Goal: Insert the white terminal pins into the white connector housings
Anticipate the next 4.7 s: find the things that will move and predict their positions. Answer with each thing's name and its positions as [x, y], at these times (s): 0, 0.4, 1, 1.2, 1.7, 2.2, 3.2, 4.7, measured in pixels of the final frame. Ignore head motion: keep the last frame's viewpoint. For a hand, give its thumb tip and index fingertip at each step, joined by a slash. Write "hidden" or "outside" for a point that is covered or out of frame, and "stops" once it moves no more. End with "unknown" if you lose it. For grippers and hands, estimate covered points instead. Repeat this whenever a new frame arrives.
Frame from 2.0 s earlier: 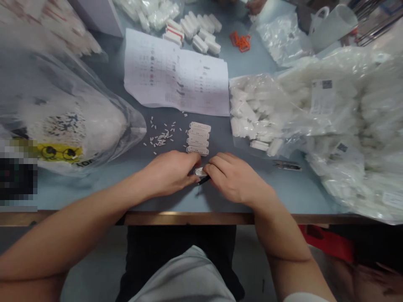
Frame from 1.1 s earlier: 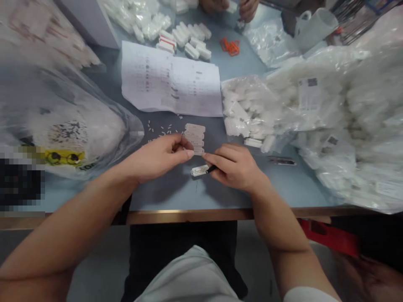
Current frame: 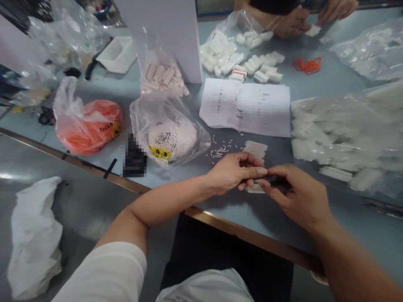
black insertion tool: [277, 180] [277, 180] [281, 181] [280, 183] [283, 183] [283, 183] [269, 190] [259, 192]
left hand: [276, 170]/[262, 169] [272, 166]/[262, 168] [275, 170]/[264, 177] [273, 169]/[262, 177] [269, 170]/[261, 179] [269, 174]/[263, 179] [253, 188]/[249, 178] [250, 187]/[245, 180]
right hand: [266, 177]/[264, 174] [269, 175]/[262, 171] [277, 174]/[267, 168] [274, 176]/[265, 169] [276, 175]/[266, 172] [276, 177]/[268, 173] [274, 187]/[266, 185] [266, 186]/[261, 188]

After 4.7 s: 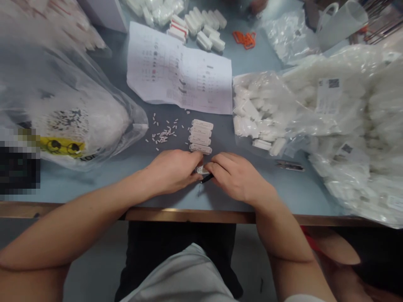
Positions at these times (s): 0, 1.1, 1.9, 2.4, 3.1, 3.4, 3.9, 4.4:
black insertion tool: [207, 178] [216, 187] [222, 171] [222, 162] [216, 174] [212, 178] [210, 180] [210, 181]
left hand: [199, 173]/[194, 167] [199, 173]/[195, 166] [195, 148]/[201, 144] [211, 154]/[205, 147] [203, 147]/[202, 144] stops
right hand: [212, 171]/[209, 173] [216, 177]/[211, 175] [217, 158]/[208, 153] [216, 158]/[207, 153] [220, 167]/[216, 167] [217, 170]/[215, 172] stops

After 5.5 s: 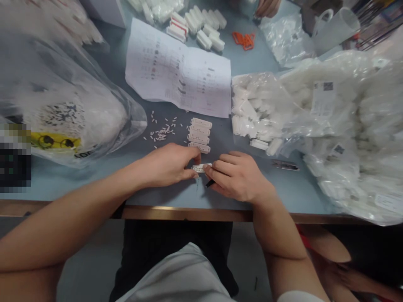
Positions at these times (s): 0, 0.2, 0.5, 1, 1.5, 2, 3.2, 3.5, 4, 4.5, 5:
black insertion tool: [210, 183] [211, 181] [210, 184] [208, 182] [210, 180] [217, 164] [213, 162] [212, 164] [211, 172] [209, 176] [211, 180]
left hand: [197, 173]/[196, 165] [197, 173]/[196, 164] [198, 174]/[196, 165] [196, 171]/[196, 164] [196, 172]/[195, 164] [188, 148]/[197, 138] [209, 142]/[203, 152] [210, 144]/[203, 156] [203, 156]/[193, 162] [199, 168]/[196, 165] [199, 169]/[196, 164]
right hand: [209, 178]/[208, 173] [212, 175]/[209, 171] [210, 177]/[206, 172] [207, 177]/[205, 176] [212, 174]/[203, 172] [219, 159]/[207, 152] [209, 154]/[204, 148] [208, 156]/[206, 152] [214, 167]/[212, 167] [213, 168]/[212, 170] [212, 174]/[209, 170]

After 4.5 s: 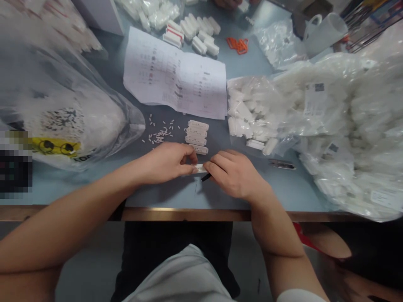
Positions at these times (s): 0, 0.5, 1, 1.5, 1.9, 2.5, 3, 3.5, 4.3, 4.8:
black insertion tool: [207, 177] [209, 181] [216, 166] [211, 161] [211, 159] [217, 160] [210, 172] [210, 174] [220, 163] [217, 165]
left hand: [197, 169]/[194, 166] [197, 170]/[194, 166] [188, 153]/[197, 140] [195, 145]/[198, 139] [202, 153]/[203, 144] [202, 152]/[202, 145] [197, 148]/[201, 145] [197, 148]/[201, 146] [201, 148]/[201, 146] [207, 156]/[202, 161]
right hand: [210, 168]/[210, 171] [209, 175]/[207, 171] [215, 160]/[208, 156] [212, 155]/[202, 148] [210, 155]/[199, 151] [214, 160]/[207, 157] [213, 167]/[209, 167] [213, 168]/[208, 168] [219, 158]/[210, 154] [212, 159]/[204, 154]

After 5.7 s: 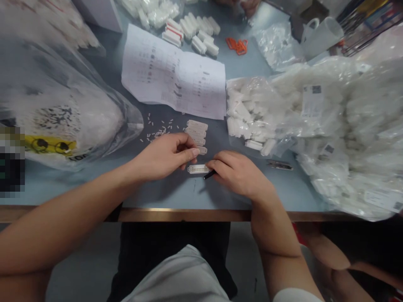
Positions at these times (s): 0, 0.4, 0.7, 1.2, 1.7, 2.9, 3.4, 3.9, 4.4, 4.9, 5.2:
black insertion tool: [210, 174] [208, 176] [207, 177] [210, 178] [210, 179] [202, 172] [193, 174] [214, 161] [214, 162] [212, 172] [208, 176]
left hand: [201, 151]/[196, 156] [200, 153]/[196, 158] [199, 153]/[195, 158] [197, 159]/[194, 162] [196, 137]/[196, 144] [192, 131]/[205, 137] [201, 138]/[210, 137] [206, 142]/[209, 148] [208, 152]/[203, 158] [203, 149]/[195, 156] [202, 152]/[195, 158]
right hand: [213, 168]/[209, 170] [212, 168]/[208, 170] [211, 169]/[208, 171] [213, 171]/[207, 169] [212, 172]/[207, 168] [200, 164]/[196, 158] [194, 169]/[191, 167] [211, 161]/[203, 157] [211, 158]/[204, 151] [216, 167]/[210, 167] [212, 170]/[209, 172]

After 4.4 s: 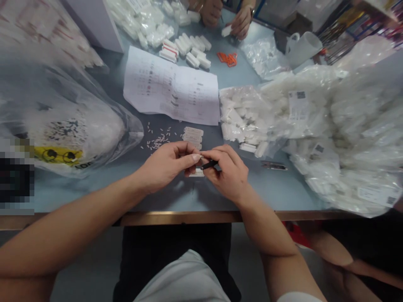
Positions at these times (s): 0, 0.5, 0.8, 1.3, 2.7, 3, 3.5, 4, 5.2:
black insertion tool: [210, 164] [210, 175] [206, 179] [205, 179] [214, 165] [211, 168] [215, 168] [215, 173] [206, 183]
left hand: [204, 156]/[200, 161] [199, 153]/[192, 160] [199, 156]/[193, 162] [197, 157]/[193, 161] [201, 150]/[203, 152] [204, 158]/[204, 158] [201, 163]/[199, 166] [203, 162]/[199, 168] [190, 178]/[186, 170]
right hand: [208, 161]/[200, 155] [213, 170]/[207, 170] [209, 172]/[207, 174] [210, 173]/[205, 172] [206, 160]/[205, 156] [204, 161]/[202, 157] [207, 162]/[201, 159] [207, 164]/[202, 164] [209, 174]/[207, 177]

